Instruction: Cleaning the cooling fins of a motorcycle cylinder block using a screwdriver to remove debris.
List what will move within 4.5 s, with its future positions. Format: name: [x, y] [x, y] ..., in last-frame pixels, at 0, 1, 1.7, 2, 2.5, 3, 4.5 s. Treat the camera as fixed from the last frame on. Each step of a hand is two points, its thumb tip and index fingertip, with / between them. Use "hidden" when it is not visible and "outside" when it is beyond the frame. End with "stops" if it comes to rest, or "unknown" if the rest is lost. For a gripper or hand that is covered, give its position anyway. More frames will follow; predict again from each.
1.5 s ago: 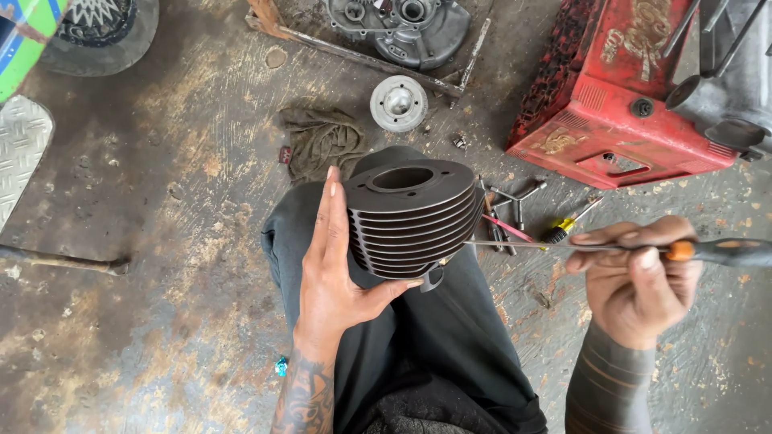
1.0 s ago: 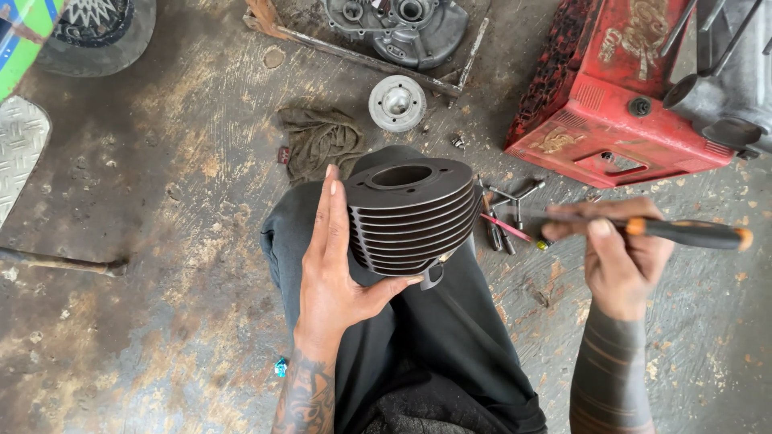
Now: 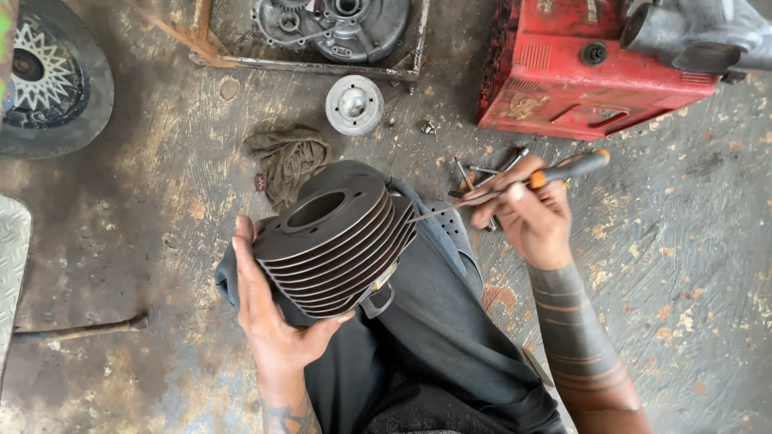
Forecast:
gray and orange screwdriver: [521, 184] [501, 171] [495, 180] [496, 171] [495, 171] [489, 169] [496, 171]
right hand: [512, 191]/[507, 188] [502, 172]/[494, 173] [497, 186]/[491, 181] [496, 176]/[489, 172] [494, 176]/[487, 174] [487, 171]/[484, 176] [495, 175]/[490, 175]

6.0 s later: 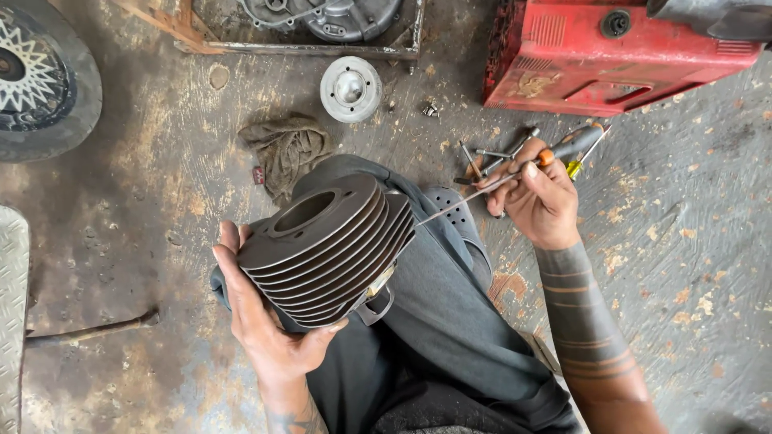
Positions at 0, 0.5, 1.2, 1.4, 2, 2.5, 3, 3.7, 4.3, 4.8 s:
black finned cylinder block: [326, 248] [327, 250] [326, 253] [325, 253] [324, 254] [326, 255] [327, 253] [325, 255] [327, 274] [321, 276]
gray and orange screwdriver: [528, 168] [493, 182] [521, 168] [523, 177] [487, 190] [499, 185] [510, 182] [523, 181] [564, 194] [527, 167]
left hand: [349, 311]/[222, 245] [347, 312]/[225, 244] [343, 315]/[221, 250] [341, 313]/[219, 247] [341, 314]/[220, 249] [350, 316]/[225, 250] [353, 317]/[223, 249] [348, 317]/[225, 252] [354, 331]/[240, 270] [353, 332]/[234, 271]
right hand: [530, 169]/[526, 169] [487, 187]/[482, 186] [521, 167]/[517, 169] [528, 178]/[522, 178] [484, 195]/[477, 192] [502, 186]/[493, 187] [514, 181]/[507, 179] [517, 183]/[510, 183] [568, 193]/[559, 191] [517, 171]/[514, 168]

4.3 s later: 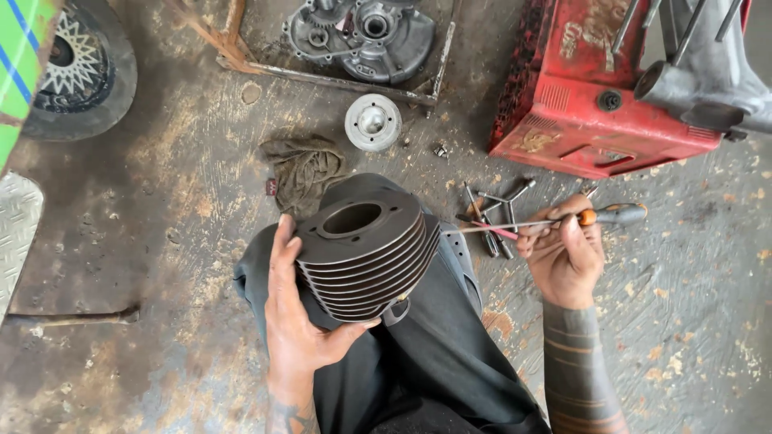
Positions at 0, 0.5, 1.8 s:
black finned cylinder block: [367, 256] [362, 255] [386, 252]
gray and orange screwdriver: [567, 221] [540, 194] [430, 178]
left hand: [379, 314]/[295, 238] [378, 314]/[290, 238] [383, 359]/[287, 281]
right hand: [570, 220]/[563, 218] [532, 196]/[529, 193] [446, 196]/[442, 179]

